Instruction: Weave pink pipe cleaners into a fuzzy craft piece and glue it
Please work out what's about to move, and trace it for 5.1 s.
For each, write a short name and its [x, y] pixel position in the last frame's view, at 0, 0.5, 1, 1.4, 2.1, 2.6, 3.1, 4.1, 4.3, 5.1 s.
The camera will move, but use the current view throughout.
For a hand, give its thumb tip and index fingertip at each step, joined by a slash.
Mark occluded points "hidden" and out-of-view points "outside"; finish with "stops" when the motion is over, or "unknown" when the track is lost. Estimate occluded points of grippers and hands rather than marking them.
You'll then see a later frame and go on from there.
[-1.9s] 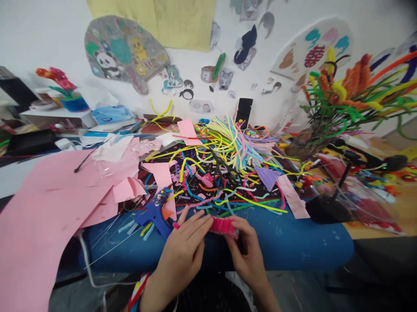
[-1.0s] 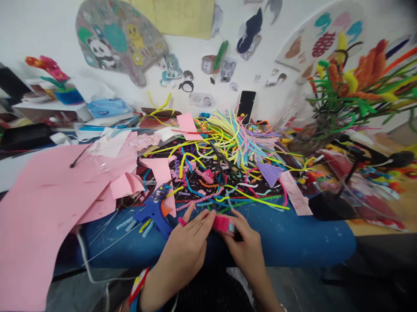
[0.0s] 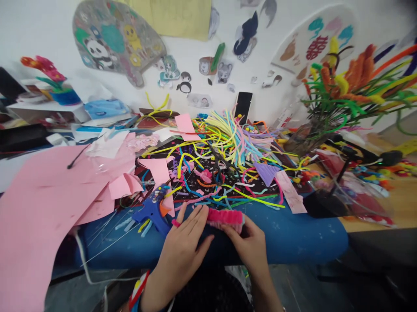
fuzzy pink woven craft piece: [223, 218] [244, 221] [238, 236] [265, 227] [263, 224] [259, 220] [261, 224] [258, 244] [261, 247] [265, 245]
short pink pipe cleaner: [175, 224] [180, 227] [170, 239] [168, 236] [232, 205] [220, 206] hidden hidden hidden hidden
left hand: [208, 232]/[211, 210] [213, 236]/[223, 223] [215, 247]/[227, 248] [210, 243]/[222, 245] [253, 221]/[265, 225] [243, 224]/[257, 211] [241, 232]/[243, 215] [223, 235]/[230, 226] [225, 239]/[231, 217] [236, 246]/[246, 229]
right hand: [223, 223]/[224, 218] [256, 214]/[236, 208] [250, 228]/[218, 234] [258, 232]/[258, 220] [259, 226]/[254, 223] [259, 223]/[256, 220] [258, 227]/[253, 216] [245, 245]/[253, 234] [248, 250]/[257, 240] [246, 244]/[257, 234]

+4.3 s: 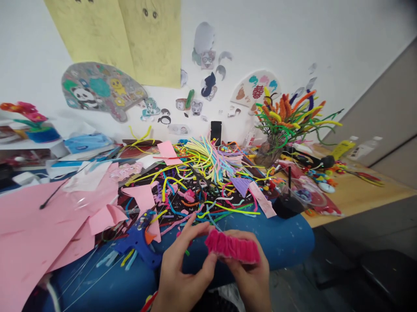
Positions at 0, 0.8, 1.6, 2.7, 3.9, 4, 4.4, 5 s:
short pink pipe cleaner: hidden hidden hidden [180, 235] [181, 242] [182, 242] [181, 240] [180, 250]
left hand: [205, 249]/[207, 226] [214, 252]/[219, 234] [220, 260]/[225, 241] [217, 253]/[228, 252] [214, 257]/[230, 258] [214, 257]/[232, 257] [216, 251]/[232, 254] [218, 255]/[230, 254]
right hand: [223, 253]/[229, 242] [223, 249]/[233, 239] [228, 251]/[223, 236] [228, 251]/[223, 237] [230, 245]/[232, 235] [231, 245]/[232, 235] [232, 242]/[234, 233] [236, 243]/[234, 229]

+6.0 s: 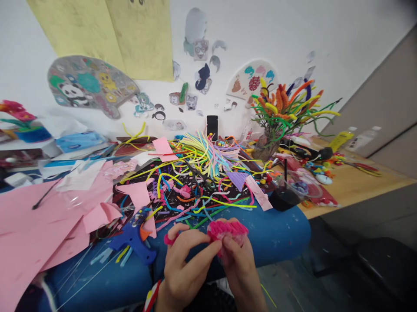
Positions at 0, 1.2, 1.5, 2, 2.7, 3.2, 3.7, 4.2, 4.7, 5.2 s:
fuzzy pink woven craft piece: [227, 233] [223, 238] [222, 239] [220, 241] [217, 243] [214, 241] [223, 238] [222, 237] [216, 239] [215, 239]
short pink pipe cleaner: [168, 240] [183, 238] [187, 238] [188, 238] [190, 237] [159, 243] [154, 234] [170, 239] [166, 240] [165, 240]
left hand: [207, 243]/[220, 245] [202, 263]/[196, 226] [220, 283]/[202, 221] [202, 271]/[185, 212] [203, 253]/[201, 223] [204, 243]/[208, 248] [180, 230]/[184, 244] [198, 242]/[199, 255] [206, 250]/[214, 248] [204, 249]/[210, 251]

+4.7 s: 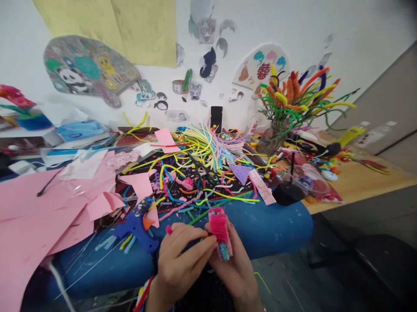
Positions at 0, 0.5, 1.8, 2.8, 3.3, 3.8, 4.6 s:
fuzzy pink woven craft piece: [220, 231] [218, 231] [200, 223] [205, 232] [204, 230] [202, 230] [203, 225]
left hand: [209, 241]/[217, 240] [207, 240]/[213, 243] [194, 230]/[196, 208] [197, 239]/[199, 213] [198, 233]/[201, 212] [200, 231]/[196, 215] [203, 226]/[200, 219]
right hand: [223, 221]/[215, 218] [225, 222]/[217, 222] [247, 201]/[249, 190] [223, 176]/[219, 177] [207, 181]/[203, 184] [218, 189]/[218, 193] [215, 224]/[212, 226]

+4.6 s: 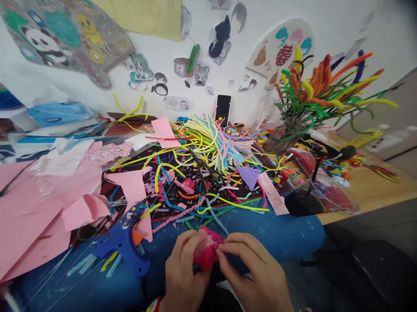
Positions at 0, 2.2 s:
fuzzy pink woven craft piece: [207, 249] [11, 285]
left hand: [207, 248]/[204, 239] [32, 283]/outside
right hand: [224, 250]/[220, 254] [125, 264]/[130, 239]

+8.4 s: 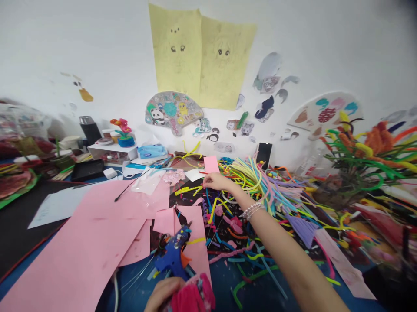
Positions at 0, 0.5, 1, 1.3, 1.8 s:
fuzzy pink woven craft piece: hidden hidden [194, 299] [196, 306] outside
short pink pipe cleaner: hidden hidden [229, 295] [223, 302] [233, 299]
right hand: [201, 187]/[200, 183] [223, 184]/[224, 185] [236, 310]/[237, 302] outside/[229, 306] [232, 290]/[231, 301]

